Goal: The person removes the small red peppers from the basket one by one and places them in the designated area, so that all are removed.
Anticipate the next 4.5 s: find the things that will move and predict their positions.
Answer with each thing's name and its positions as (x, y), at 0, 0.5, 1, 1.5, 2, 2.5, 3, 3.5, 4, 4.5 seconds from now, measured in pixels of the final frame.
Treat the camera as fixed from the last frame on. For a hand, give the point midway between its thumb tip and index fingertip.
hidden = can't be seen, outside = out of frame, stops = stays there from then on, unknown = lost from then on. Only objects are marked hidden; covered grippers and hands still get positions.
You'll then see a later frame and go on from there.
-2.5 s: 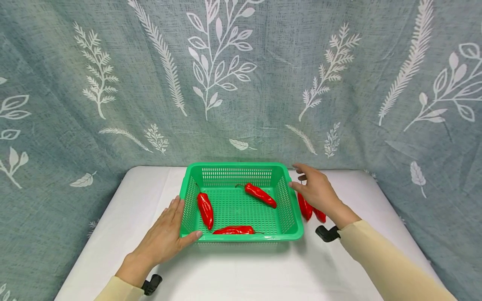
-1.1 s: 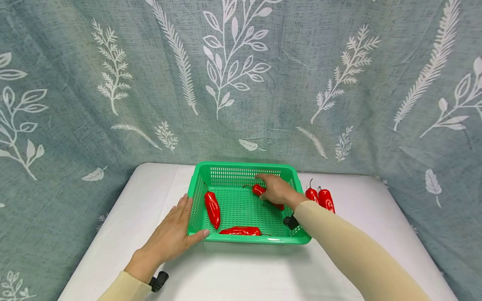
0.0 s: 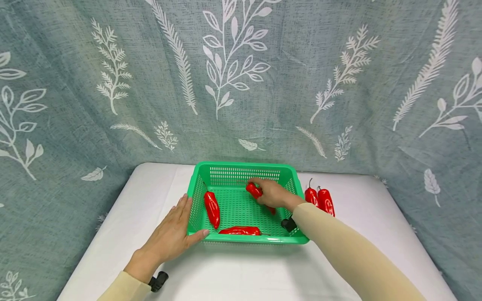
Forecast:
red pepper: (260, 196) (257, 196) (258, 195) (259, 195) (262, 193) (265, 191) (268, 192) (274, 193) (281, 195) (288, 194)
right hand: (258, 189) (255, 187) (256, 187) (258, 185) (261, 181) (264, 180) (267, 181) (273, 181) (280, 183) (286, 183)

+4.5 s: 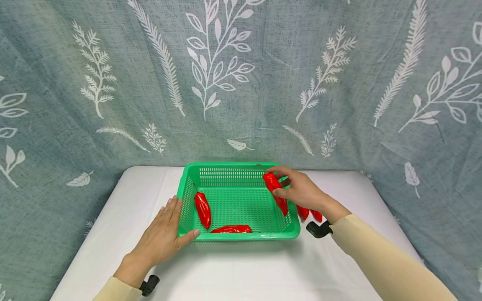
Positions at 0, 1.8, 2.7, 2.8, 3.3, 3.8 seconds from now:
red pepper: (276, 191) (305, 190) (325, 190) (328, 190) (332, 192) (331, 197)
right hand: (274, 181) (304, 178) (325, 177) (327, 177) (332, 180) (331, 184)

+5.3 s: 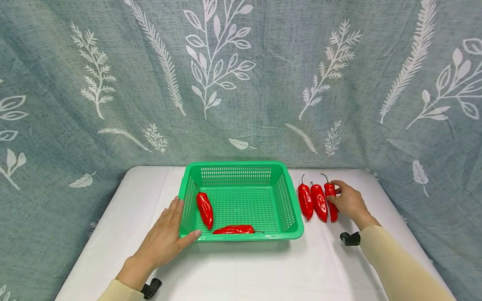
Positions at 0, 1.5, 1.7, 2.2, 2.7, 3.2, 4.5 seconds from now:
right hand: (333, 189) (336, 191) (337, 191) (337, 192) (336, 186) (322, 178) (231, 181)

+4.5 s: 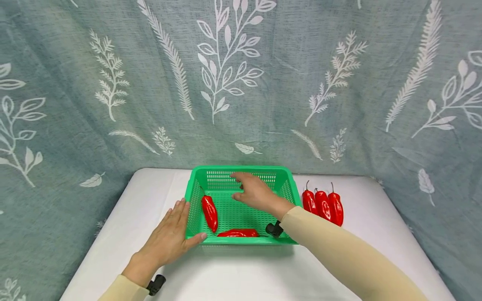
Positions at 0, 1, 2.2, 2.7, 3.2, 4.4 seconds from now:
red pepper: (209, 213) (209, 213) (221, 210) (226, 203) (232, 199) (250, 195)
right hand: (237, 185) (215, 197) (220, 201) (226, 194) (231, 190) (250, 184)

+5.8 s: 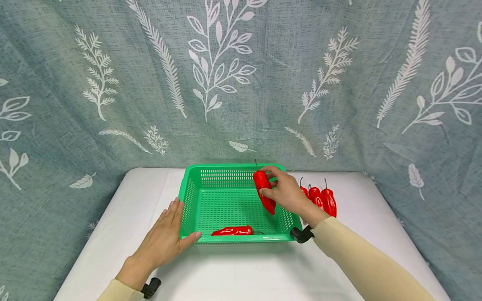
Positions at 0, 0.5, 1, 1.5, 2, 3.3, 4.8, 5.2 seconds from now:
red pepper: (264, 191) (277, 191) (290, 190) (311, 189) (326, 191) (349, 202) (345, 205) (345, 205)
right hand: (265, 179) (275, 177) (288, 175) (305, 173) (316, 177) (342, 188) (344, 196) (344, 197)

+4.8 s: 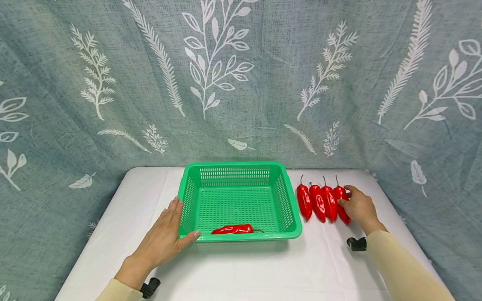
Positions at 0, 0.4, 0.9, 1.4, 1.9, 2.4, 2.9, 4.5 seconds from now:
right hand: (345, 194) (345, 194) (346, 195) (344, 190) (333, 183) (311, 174) (270, 175) (245, 206)

